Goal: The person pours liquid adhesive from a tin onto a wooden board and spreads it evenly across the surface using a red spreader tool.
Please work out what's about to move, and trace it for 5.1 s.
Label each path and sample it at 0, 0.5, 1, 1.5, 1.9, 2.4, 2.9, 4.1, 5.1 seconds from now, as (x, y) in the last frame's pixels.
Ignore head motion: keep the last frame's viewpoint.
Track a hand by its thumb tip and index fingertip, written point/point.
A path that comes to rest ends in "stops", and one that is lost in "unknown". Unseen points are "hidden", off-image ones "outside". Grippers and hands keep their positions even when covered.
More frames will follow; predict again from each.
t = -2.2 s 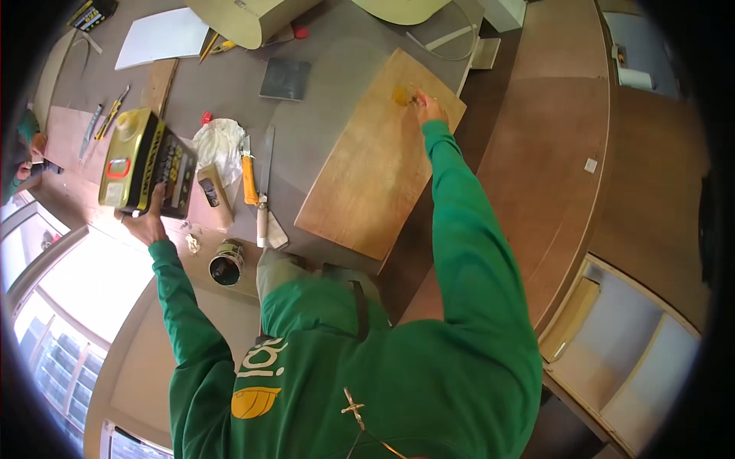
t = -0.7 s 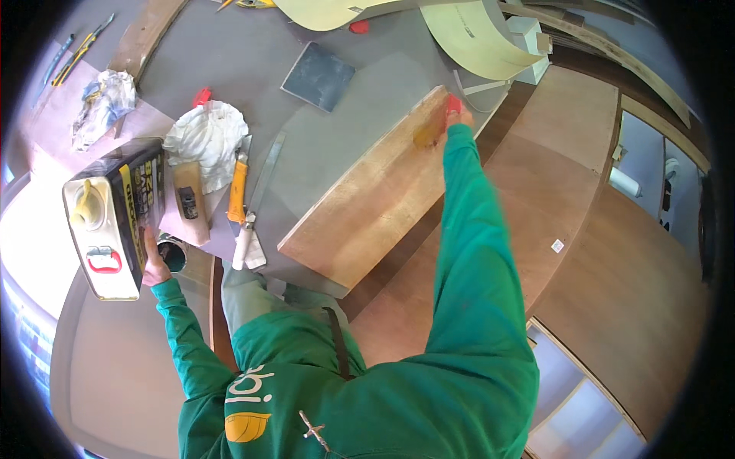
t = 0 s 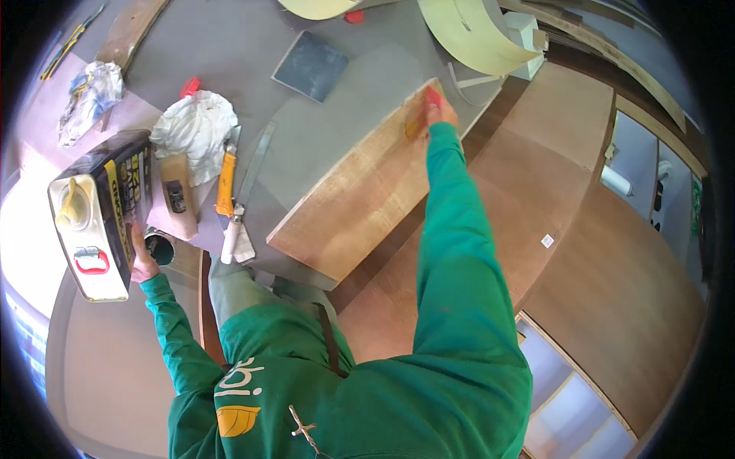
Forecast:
black and gold adhesive tin: (100, 213) (102, 217) (102, 220) (103, 220) (104, 223) (103, 229) stops
red plastic spreader: (432, 98) (426, 113) (428, 129) (426, 125) (387, 140) (388, 138) (390, 170) (302, 220) (311, 223)
left hand: (133, 229)/(125, 222) (133, 225)/(125, 222) (134, 221)/(125, 216) (139, 221)/(124, 216) (139, 219)/(129, 212) (137, 218)/(123, 213) (141, 217)/(122, 211) stops
right hand: (430, 104)/(434, 96) (424, 120)/(426, 112) (427, 138)/(429, 128) (427, 132)/(431, 126) (386, 150)/(384, 137) (389, 150)/(391, 136) (388, 178)/(389, 166) (310, 230)/(303, 211) (318, 235)/(316, 218)

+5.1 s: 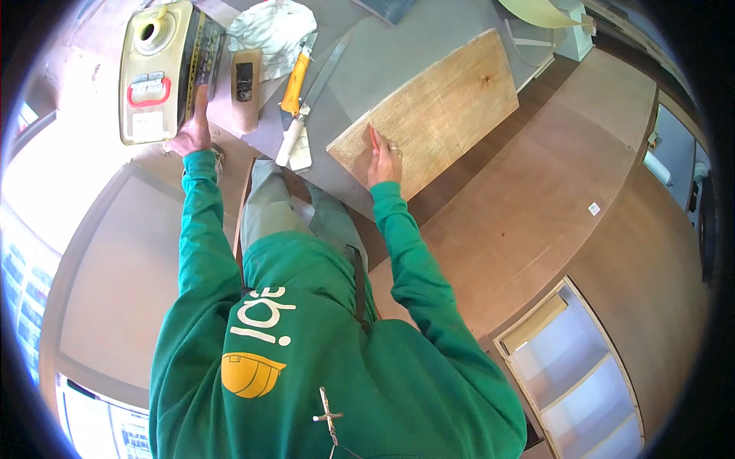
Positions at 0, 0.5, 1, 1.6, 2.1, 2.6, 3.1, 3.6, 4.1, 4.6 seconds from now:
red plastic spreader: (373, 138) (324, 154) (387, 126) (336, 165) (503, 113) (490, 81) (505, 80) (474, 84) (374, 155) (456, 133)
left hand: (207, 90)/(180, 86) (204, 87)/(180, 84) (205, 86)/(175, 81) (199, 86)/(172, 82) (199, 97)/(158, 98) (265, 233)/(239, 233) (305, 237)/(282, 233) (311, 230)/(292, 222) (297, 235)/(280, 228) (286, 249)/(272, 244)
right hand: (379, 151)/(379, 132) (339, 170)/(333, 148) (389, 139)/(387, 121) (346, 177)/(338, 160) (503, 119)/(506, 105) (495, 93)/(500, 80) (506, 91)/(509, 78) (474, 96)/(477, 80) (384, 166)/(380, 150) (457, 141)/(457, 126)

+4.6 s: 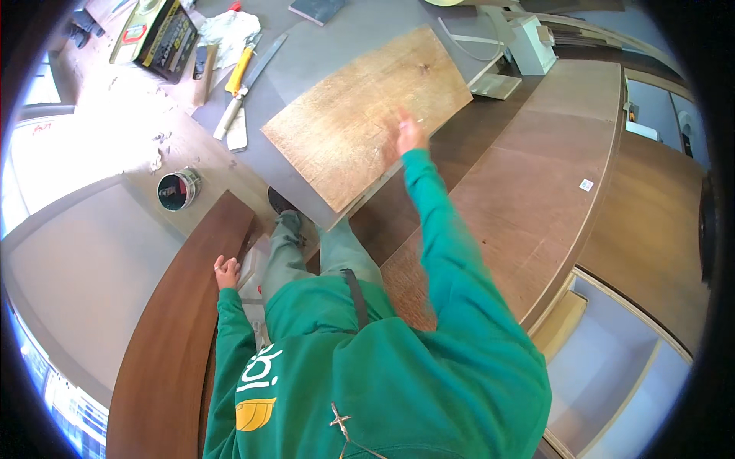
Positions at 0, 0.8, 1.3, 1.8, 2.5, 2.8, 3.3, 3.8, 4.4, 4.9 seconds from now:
red plastic spreader: (401, 117) (447, 96) (426, 120) (403, 123) (364, 162) (398, 125) (389, 122) (376, 100) (306, 110) (136, 106)
left hand: (232, 259)/(223, 256) (254, 255)/(243, 250) (265, 240)/(253, 236) (237, 246)/(229, 240) (279, 213)/(272, 196) (349, 201)/(347, 180) (374, 155)/(372, 150) (364, 117)/(351, 106) (308, 124)/(301, 111) (157, 112)/(166, 111)
right hand: (403, 125)/(401, 111) (454, 106)/(450, 90) (435, 134)/(431, 117) (409, 135)/(408, 120) (368, 162)/(365, 153) (419, 130)/(404, 116) (390, 134)/(386, 108) (408, 125)/(403, 86) (278, 162)/(304, 109) (350, 83)/(309, 57)

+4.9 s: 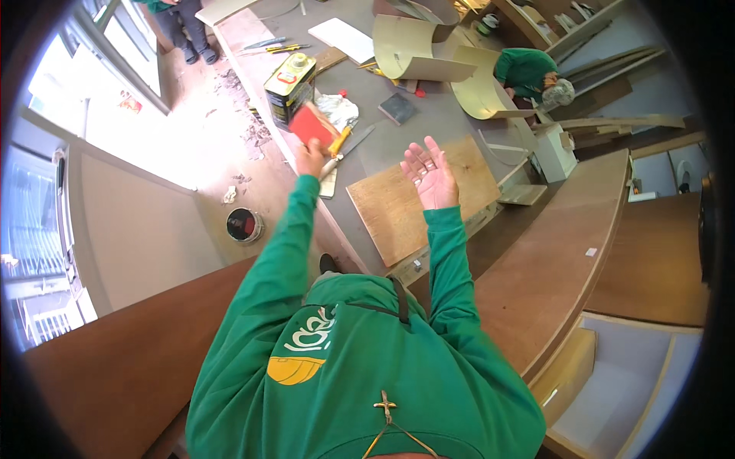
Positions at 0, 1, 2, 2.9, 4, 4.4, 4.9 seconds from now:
red plastic spreader: (312, 126) (298, 87) (310, 87) stops
left hand: (314, 140)/(317, 144) (296, 97)/(278, 94) (495, 227)/(495, 222) (428, 225)/(427, 227) (472, 214)/(472, 219) (459, 199)/(458, 202) (431, 243)/(428, 243)
right hand: (443, 153)/(425, 139) (525, 273)/(533, 268) (533, 234)/(521, 213) (483, 201)/(473, 196) (491, 168)/(488, 171) (490, 166)/(489, 164) (475, 152)/(474, 151)

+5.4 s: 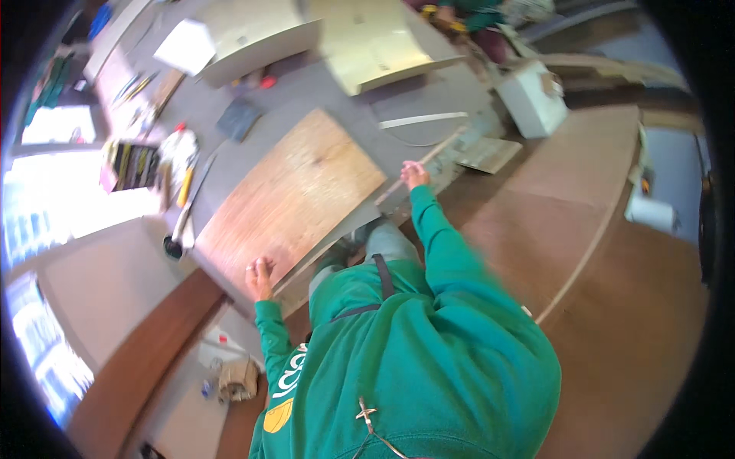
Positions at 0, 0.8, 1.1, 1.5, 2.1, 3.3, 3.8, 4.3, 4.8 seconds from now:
cream edge banding strip: hidden (650, 167) (655, 176) (661, 189) hidden (516, 52) (355, 174) (298, 230) (238, 199)
left hand: (257, 260)/(263, 258) (412, 134)/(412, 142) (401, 113)/(397, 119) (408, 103)/(404, 113) (446, 98)/(441, 105) (436, 97)/(443, 101) (312, 247)/(315, 247) (247, 302)/(249, 302) (194, 251)/(194, 247)
right hand: (406, 164)/(403, 162) (632, 94)/(637, 96) (651, 145)/(654, 147) (653, 164)/(652, 163) (675, 109)/(674, 100) outside (404, 76)/(401, 59) (358, 136)/(358, 125) (319, 115)/(320, 110)

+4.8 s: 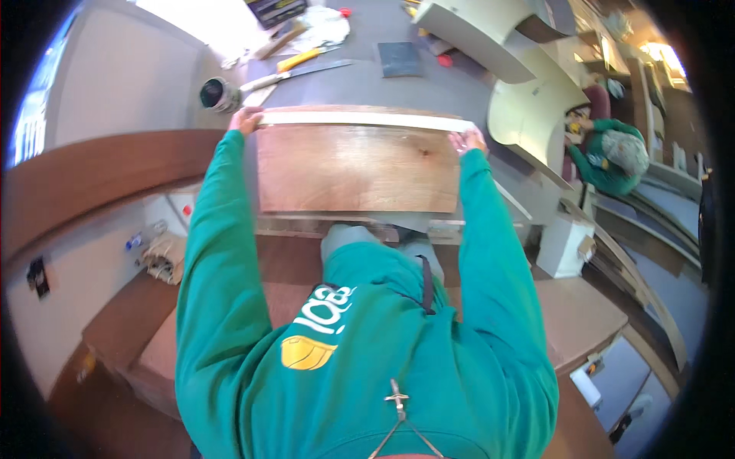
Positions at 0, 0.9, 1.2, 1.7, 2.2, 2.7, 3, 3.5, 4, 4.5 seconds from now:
cream edge banding strip: (362, 118) (466, 164) (540, 246) (512, 182) stops
cream edge banding strip: hidden hidden hidden hidden (592, 385) (604, 379) (609, 399) (682, 340) (659, 297) (415, 174)
left hand: (262, 113)/(263, 109) (396, 71)/(398, 71) (466, 161)/(466, 161) (440, 165)/(439, 170) (499, 185)/(493, 194) (479, 183)/(470, 183) (491, 189)/(481, 187) (571, 226)/(569, 224) (618, 266)/(621, 244) (298, 190)/(286, 190)
right hand: (470, 129)/(470, 125) (519, 263)/(516, 258) (563, 257)/(561, 244) (524, 174)/(519, 168) (600, 284)/(598, 281) (597, 370)/(595, 377) (611, 387)/(612, 394) (670, 345)/(673, 346) (662, 281)/(664, 277) (511, 170)/(512, 165)

